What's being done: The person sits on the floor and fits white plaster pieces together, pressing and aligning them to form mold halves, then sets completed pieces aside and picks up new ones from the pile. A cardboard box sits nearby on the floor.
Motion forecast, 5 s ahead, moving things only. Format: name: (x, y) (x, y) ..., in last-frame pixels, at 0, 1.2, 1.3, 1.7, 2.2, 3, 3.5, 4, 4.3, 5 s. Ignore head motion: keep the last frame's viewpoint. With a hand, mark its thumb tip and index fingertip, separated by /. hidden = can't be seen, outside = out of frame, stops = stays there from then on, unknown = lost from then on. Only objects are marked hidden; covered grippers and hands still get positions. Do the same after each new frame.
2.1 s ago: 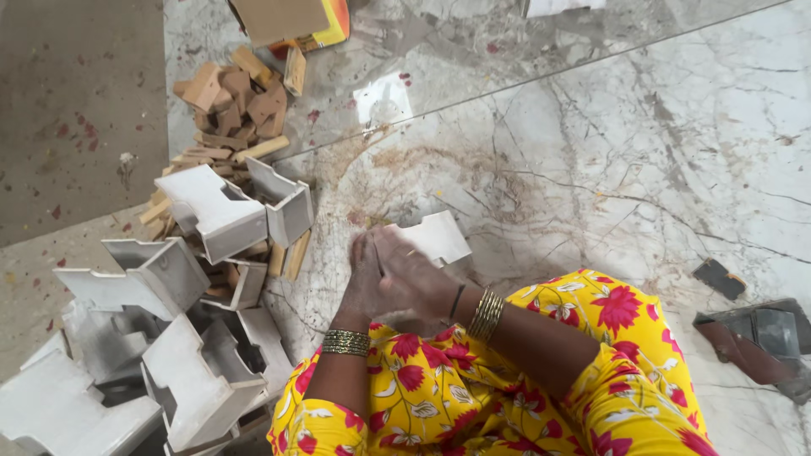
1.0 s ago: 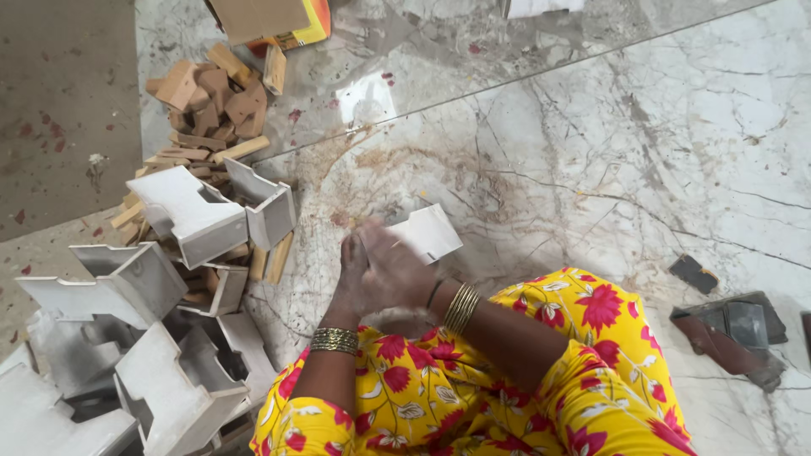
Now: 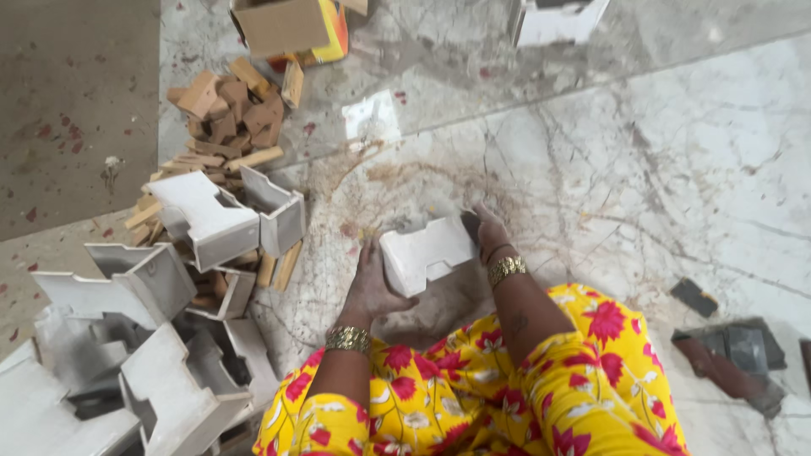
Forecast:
white notched box-shaped piece: (426, 253) (397, 242) (399, 237) (404, 242) (407, 243) (412, 229) (395, 238) (389, 234) (398, 238) (405, 246)
small dark sandpaper piece: (470, 224) hidden hidden hidden (461, 221) hidden hidden hidden (437, 234) (449, 246)
left hand: (418, 299)/(373, 232) (413, 257)/(350, 230) (418, 250)/(352, 224) (399, 245)/(340, 233) (402, 243)/(346, 233) (411, 239)/(349, 233) (385, 233)/(338, 249) (378, 227)/(346, 241) (388, 229)/(377, 239) (408, 268)/(339, 217)
right hand: (477, 195)/(463, 200) (411, 207)/(418, 226) (420, 201)/(426, 220) (436, 208)/(437, 193) (454, 185)/(462, 205) (455, 210)/(461, 223) (425, 220)/(436, 231) (403, 231)/(411, 239) (435, 204)/(443, 219) (446, 198)/(446, 220)

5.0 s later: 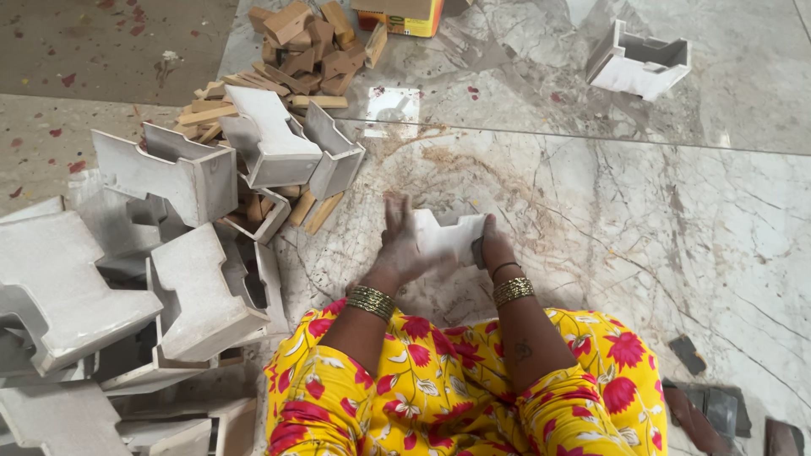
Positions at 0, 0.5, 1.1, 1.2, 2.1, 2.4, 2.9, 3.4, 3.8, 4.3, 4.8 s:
white notched box-shaped piece: (444, 238) (443, 239) (454, 239) (458, 236) (425, 243) (438, 245) (440, 243) (441, 244) (441, 246) (445, 236) (444, 236)
small dark sandpaper piece: (478, 252) hidden hidden hidden hidden hidden (496, 231) (490, 243) (485, 252) hidden hidden
left hand: (448, 257)/(398, 190) (444, 283)/(412, 199) (445, 277)/(415, 201) (449, 275)/(420, 199) (443, 236)/(385, 208) (457, 236)/(409, 221) (456, 233)/(405, 212) (445, 231)/(392, 209) (447, 238)/(400, 207) (449, 272)/(424, 194) (445, 273)/(421, 195)
right hand: (492, 207)/(481, 228) (459, 217)/(466, 207) (472, 222)/(474, 208) (486, 220)/(486, 214) (446, 229)/(436, 224) (463, 222)/(460, 233) (507, 224)/(502, 222) (472, 230)/(480, 216) (476, 231)/(483, 214) (470, 218)/(455, 210) (469, 216)/(458, 209)

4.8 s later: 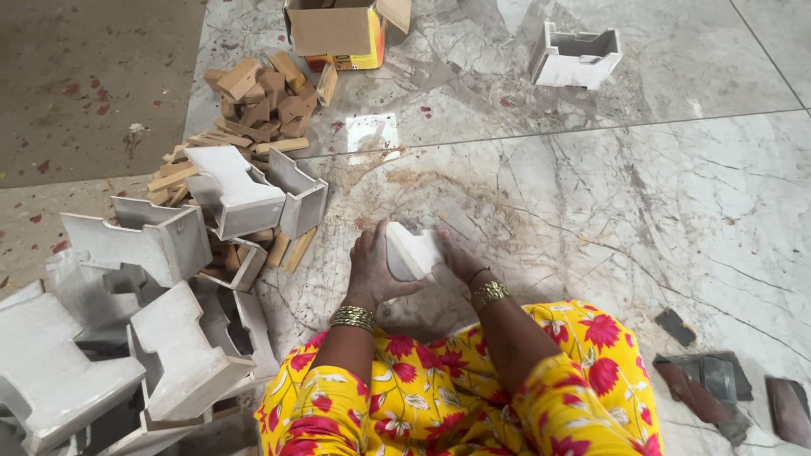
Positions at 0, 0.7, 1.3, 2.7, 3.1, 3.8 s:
small dark sandpaper piece: hidden (403, 249) (434, 234) (441, 260) hidden hidden
left hand: (422, 286)/(385, 216) (418, 286)/(381, 220) (419, 284)/(381, 219) (411, 265)/(353, 215) (415, 282)/(363, 223) (415, 281)/(377, 223)
right hand: (439, 228)/(430, 222) (424, 251)/(402, 234) (436, 228)/(418, 227) (439, 249)/(443, 241) (432, 250)/(445, 252) (425, 267)/(426, 261)

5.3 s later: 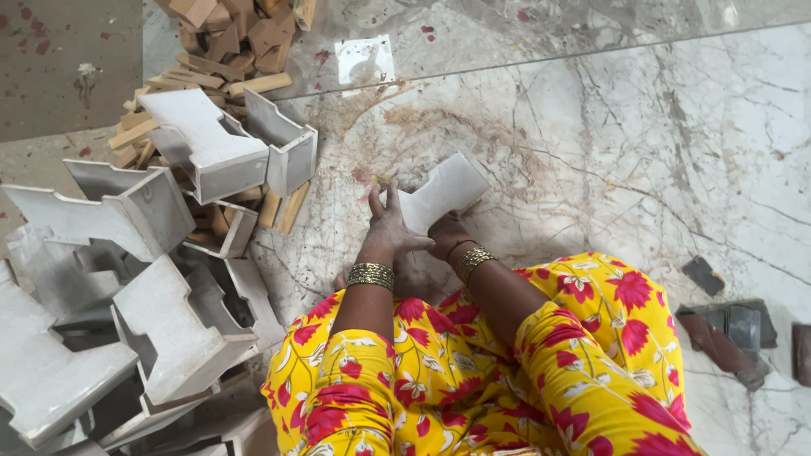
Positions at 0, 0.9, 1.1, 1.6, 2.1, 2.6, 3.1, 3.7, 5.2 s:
white notched box-shaped piece: (441, 195) (447, 197) (431, 200) (433, 195) (425, 201) (427, 190) (428, 189) (413, 192) (444, 199)
small dark sandpaper piece: hidden (487, 197) (482, 189) (409, 200) (468, 182) hidden hidden hidden (439, 232)
left hand: (431, 246)/(388, 177) (436, 248)/(391, 169) (410, 196)/(388, 178) (391, 184)/(406, 203) (417, 209)/(405, 215) (403, 179)/(398, 185) (420, 212)/(365, 173) (398, 235)/(361, 169) (399, 229)/(414, 186)
right hand: (430, 238)/(436, 232) (476, 200)/(510, 180) (469, 206)/(485, 165) (403, 241)/(404, 200) (462, 181)/(469, 160) (407, 221)/(405, 188) (489, 155)/(491, 140) (453, 201)/(449, 162) (453, 230)/(436, 227)

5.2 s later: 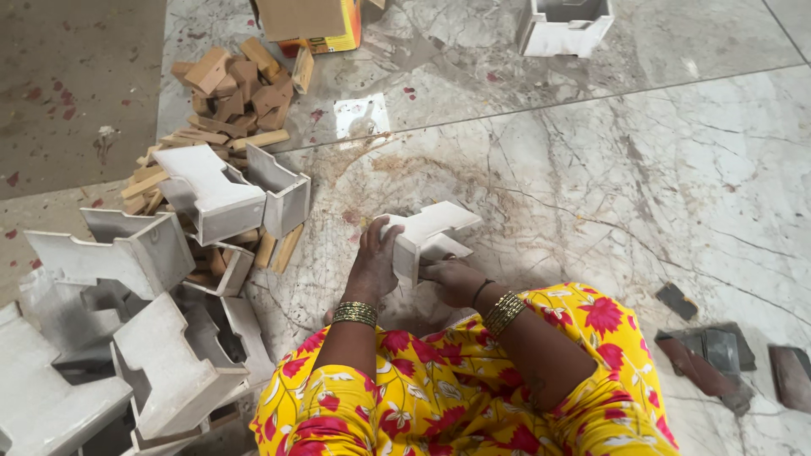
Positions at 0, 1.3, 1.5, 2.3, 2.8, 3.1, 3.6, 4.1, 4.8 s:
white notched box-shaped piece: (430, 239) (435, 241) (421, 237) (414, 243) (419, 255) (417, 254) (420, 236) (448, 225) (436, 245)
small dark sandpaper piece: (427, 271) hidden hidden hidden hidden hidden hidden hidden (445, 223)
left hand: (389, 269)/(401, 228) (420, 276)/(411, 216) (413, 271)/(394, 209) (404, 279)/(387, 214) (412, 278)/(387, 223) (408, 281)/(381, 222) (428, 271)/(383, 219) (444, 278)/(431, 223) (440, 269)/(413, 207)
right hand: (441, 269)/(425, 267) (467, 280)/(451, 260) (456, 283)/(449, 242) (426, 286)/(425, 250) (427, 285)/(431, 246) (428, 284)/(432, 247) (460, 249)/(463, 215) (448, 274)/(432, 244) (447, 247)/(437, 221)

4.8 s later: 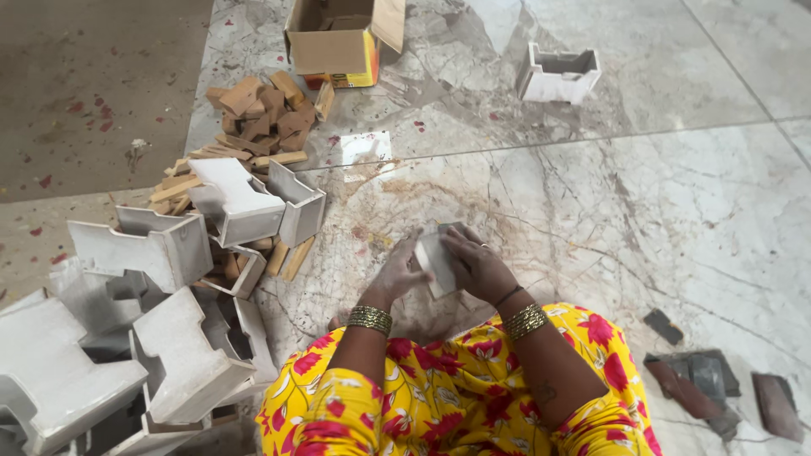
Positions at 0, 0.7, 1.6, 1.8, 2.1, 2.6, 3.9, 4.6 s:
white notched box-shaped piece: (441, 261) (407, 266) (407, 276) (399, 268) (405, 270) (401, 269) (394, 245) (332, 203)
small dark sandpaper piece: (450, 241) hidden hidden hidden (425, 256) (434, 256) hidden hidden
left hand: (444, 283)/(421, 226) (388, 230)/(380, 247) (372, 238)/(375, 263) (363, 235)/(373, 258) (368, 236)/(372, 257) (365, 233)/(366, 260) (320, 251)/(359, 247) (364, 256)/(346, 249)
right hand: (451, 264)/(443, 239) (399, 295)/(394, 259) (443, 251)/(436, 227) (443, 258)/(437, 234) (438, 266)/(429, 245) (436, 270)/(429, 237) (431, 295)/(416, 260) (399, 238)/(398, 199)

